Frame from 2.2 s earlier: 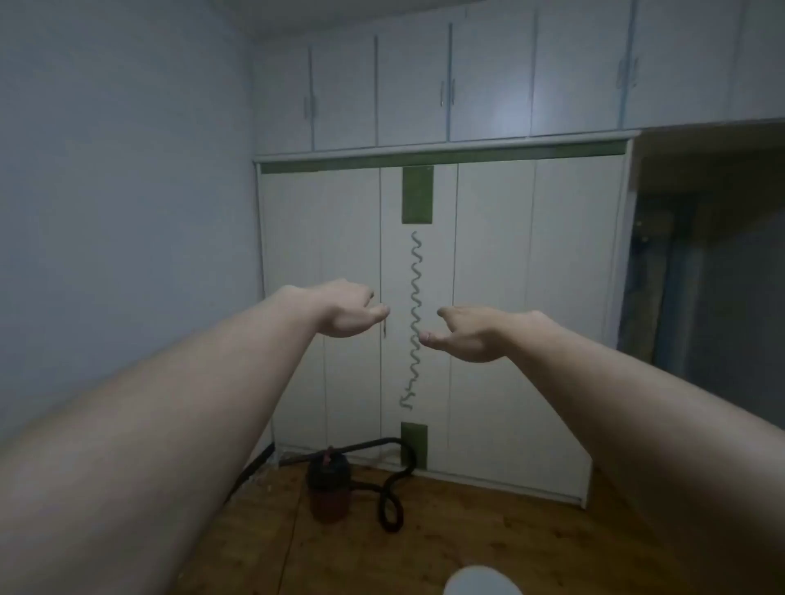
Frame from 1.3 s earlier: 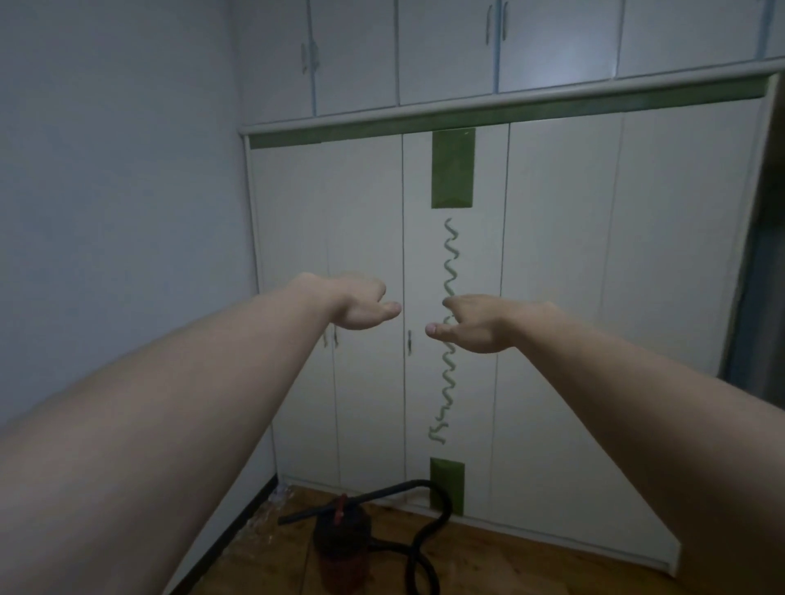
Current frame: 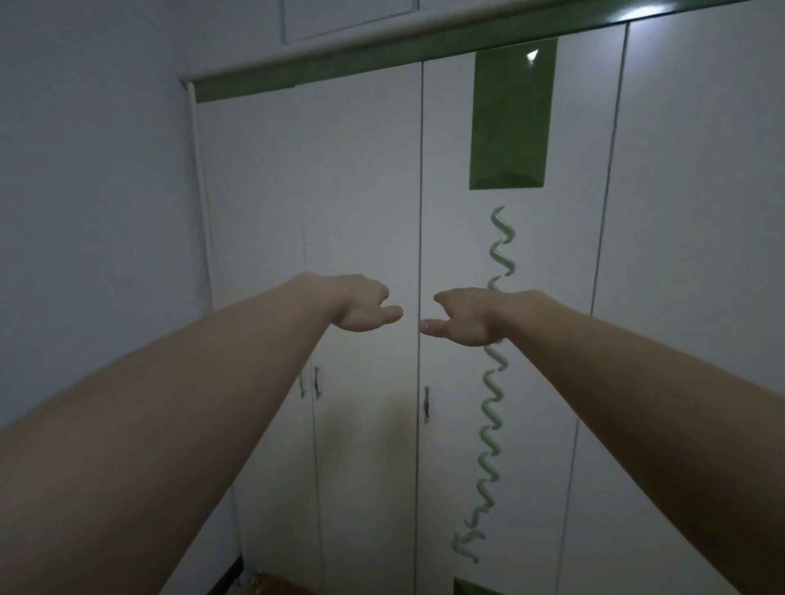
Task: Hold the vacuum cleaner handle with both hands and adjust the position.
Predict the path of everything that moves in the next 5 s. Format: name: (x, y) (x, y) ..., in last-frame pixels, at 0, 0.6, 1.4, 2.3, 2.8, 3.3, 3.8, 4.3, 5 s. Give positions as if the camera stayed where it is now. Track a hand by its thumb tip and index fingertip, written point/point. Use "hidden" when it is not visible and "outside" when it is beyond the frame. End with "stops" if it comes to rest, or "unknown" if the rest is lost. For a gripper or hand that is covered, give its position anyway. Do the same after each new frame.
left hand: (400, 303)/(377, 292) (338, 298)/(319, 292) (273, 370)/(245, 363) outside outside outside outside outside outside
right hand: (417, 318)/(439, 293) (336, 308)/(351, 290) (282, 367)/(289, 347) outside outside outside outside outside outside

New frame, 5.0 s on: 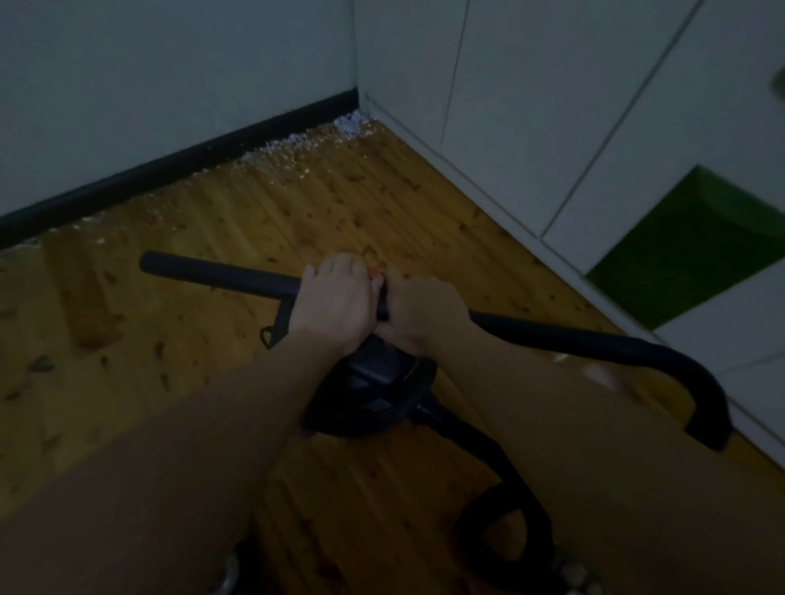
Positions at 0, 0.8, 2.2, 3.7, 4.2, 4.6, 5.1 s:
black and red vacuum cleaner canister: (365, 372) (363, 358) (361, 355) (381, 360) stops
black vacuum hose with nozzle wand: (399, 304) (465, 322) (574, 368) (519, 341) (432, 305) (412, 285) (382, 263)
left hand: (372, 277)/(352, 284) (379, 278)/(361, 284) (381, 273)/(363, 281) (311, 249)/(322, 257) (293, 234)/(295, 245) (276, 209)/(260, 227) (360, 192)/(341, 216)
right hand: (362, 312)/(388, 280) (409, 325)/(431, 293) (497, 360)/(523, 345) (433, 336)/(463, 312) (441, 318)/(459, 299) (467, 312)/(494, 295) (432, 284)/(435, 265)

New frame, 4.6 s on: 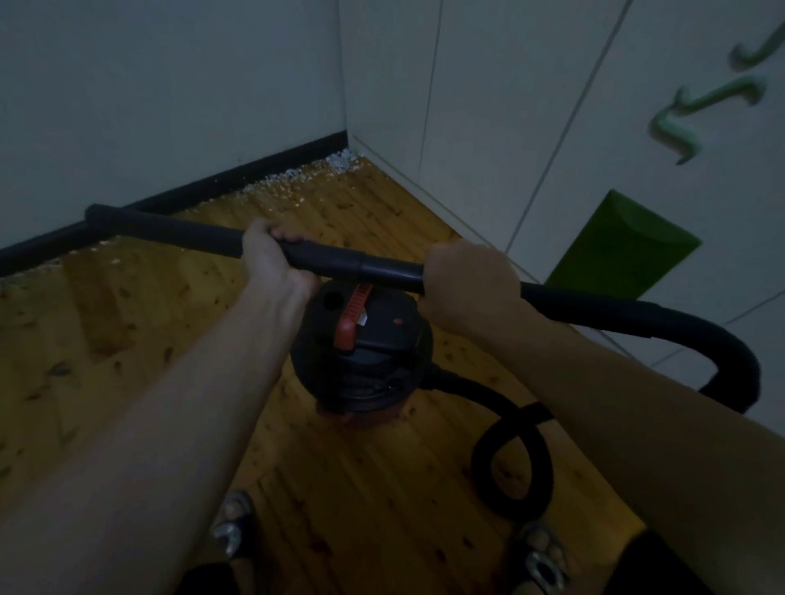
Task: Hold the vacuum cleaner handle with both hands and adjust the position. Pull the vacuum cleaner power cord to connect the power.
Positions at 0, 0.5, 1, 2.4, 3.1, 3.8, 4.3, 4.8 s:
black and red vacuum cleaner canister: (362, 351) (362, 351) (362, 351) (362, 351) (362, 351) (362, 351) (362, 351) (335, 348)
black vacuum hose with nozzle wand: (380, 270) (357, 250) (321, 240) (326, 241) (302, 242) (302, 240) (301, 251) (339, 226)
thin black power cord: (278, 313) (278, 313) (278, 313) hidden (253, 382) (201, 350) (228, 305) (289, 298)
left hand: (284, 218)/(273, 229) (342, 204)/(329, 219) (349, 199)/(360, 218) (306, 222)/(332, 253) (278, 348)/(281, 347) (174, 359)/(173, 362) (220, 292)/(224, 288) (370, 294)/(369, 298)
right hand: (420, 289)/(437, 275) (391, 264)/(392, 250) (419, 251)/(427, 235) (338, 279)/(360, 283) (331, 279)/(346, 284) (328, 277)/(346, 280) (330, 287)/(347, 296) (359, 268)/(382, 283)

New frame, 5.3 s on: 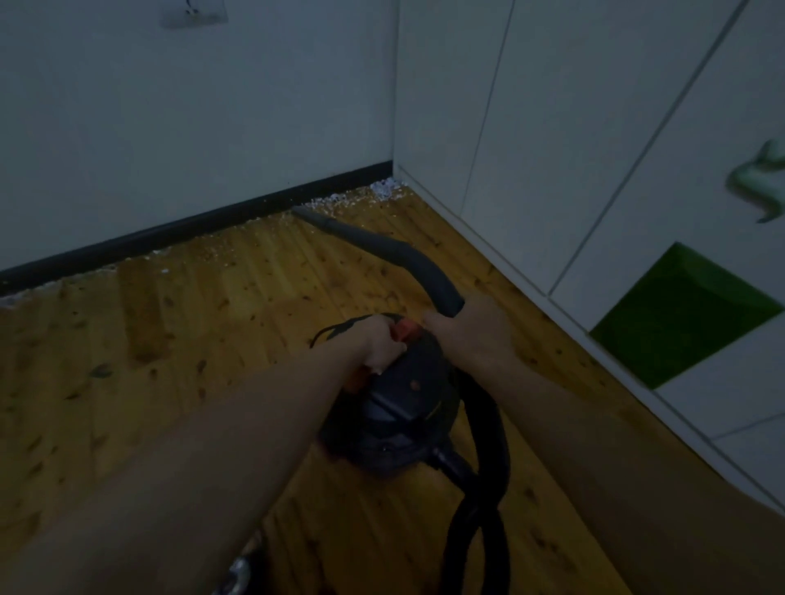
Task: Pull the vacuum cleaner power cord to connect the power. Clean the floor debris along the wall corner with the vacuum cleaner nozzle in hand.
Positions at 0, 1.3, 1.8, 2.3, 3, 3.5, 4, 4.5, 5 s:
black and red vacuum cleaner canister: (395, 399) (302, 444) (347, 473) (344, 460) (276, 472) (285, 477) (285, 484) (286, 475) (302, 438)
black vacuum hose with nozzle wand: (415, 261) (447, 306) (373, 314) (361, 304) (388, 297) (348, 299) (317, 306) (338, 308) (408, 283)
thin black power cord: (329, 330) hidden (171, 518) (152, 521) outside outside outside outside (161, 480)
left hand: (402, 344)/(393, 348) (307, 394)/(295, 385) (357, 425)/(338, 424) (380, 414)/(340, 412) (273, 421)/(241, 432) (305, 492)/(253, 408) (316, 455)/(251, 405) (290, 400)/(257, 426) (320, 370)/(286, 378)
right hand: (426, 315)/(444, 329) (441, 344)/(457, 371) (360, 361)/(376, 375) (362, 367)/(373, 386) (419, 344)/(431, 341) (359, 326)/(376, 354) (330, 319)/(352, 364) (353, 347)/(373, 361) (419, 292)/(423, 338)

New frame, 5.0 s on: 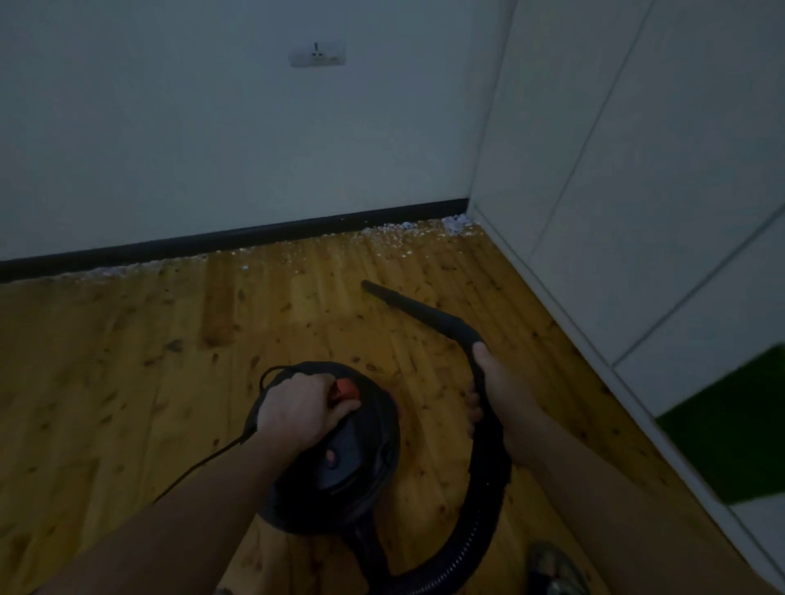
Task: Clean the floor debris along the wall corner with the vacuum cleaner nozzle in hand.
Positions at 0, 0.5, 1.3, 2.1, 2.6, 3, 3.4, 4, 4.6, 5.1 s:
black and red vacuum cleaner canister: (329, 454) (330, 459) (340, 396) (348, 340) (347, 325) (355, 323) (356, 323) (359, 311) (374, 302) (392, 296)
black vacuum hose with nozzle wand: (461, 331) (464, 338) (447, 280) (425, 231) (403, 219) (413, 221) (436, 222) (448, 222) (469, 217) (496, 224)
thin black power cord: (202, 464) (218, 465) (221, 411) (236, 351) (236, 336) (248, 329) (259, 326) (259, 309) (276, 296) (297, 291)
left hand: (359, 395)/(327, 395) (362, 401)/(333, 400) (372, 346)/(348, 347) (375, 296)/(356, 301) (376, 283)/(358, 287) (382, 282)/(360, 285) (382, 282)/(360, 284) (390, 279)/(367, 279) (405, 272)/(383, 273) (427, 267)/(405, 268)
right hand: (470, 343)/(466, 390) (463, 350)/(457, 403) (450, 292)/(444, 332) (428, 239)/(424, 269) (406, 230)/(403, 259) (413, 227)/(412, 258) (436, 229)/(430, 261) (450, 228)/(445, 259) (470, 225)/(460, 253) (497, 230)/(486, 261)

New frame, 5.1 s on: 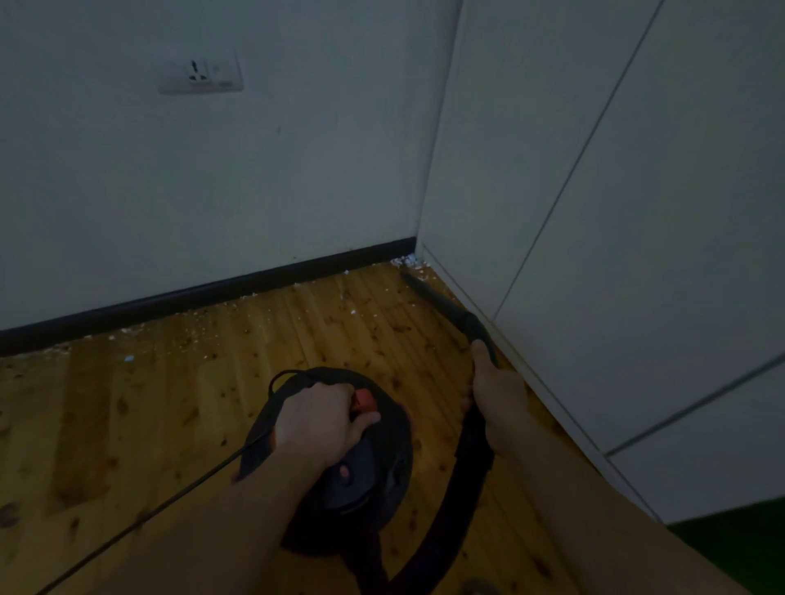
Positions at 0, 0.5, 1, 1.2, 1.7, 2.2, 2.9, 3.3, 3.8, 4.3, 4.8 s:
black and red vacuum cleaner canister: (335, 464) (348, 446) (347, 443) (347, 444) (346, 440) (345, 446) (343, 564) outside outside outside outside
black vacuum hose with nozzle wand: (472, 328) (481, 309) (463, 302) (463, 304) (457, 300) (468, 306) (491, 388) (527, 435) (591, 484) (603, 537) (503, 454)
thin black power cord: (166, 504) (201, 484) (211, 478) (210, 475) (225, 465) (218, 470) outside (267, 524) (266, 533) (280, 567) (259, 532)
left hand: (384, 407)/(350, 407) (391, 386)/(362, 393) (385, 387)/(342, 380) (385, 386)/(350, 389) (386, 386)/(352, 388) (389, 379)/(350, 393) (400, 476)/(352, 496) (417, 537)/(364, 542) (402, 553)/(370, 534) outside/(385, 577) (394, 566)/(359, 567)
right hand: (477, 340)/(463, 378) (486, 321)/(473, 357) (462, 312)/(455, 345) (466, 314)/(456, 348) (461, 309)/(450, 343) (469, 314)/(458, 350) (485, 395)/(479, 438) (522, 448)/(507, 484) (580, 502)/(579, 560) (601, 562)/outside (507, 468)/(502, 529)

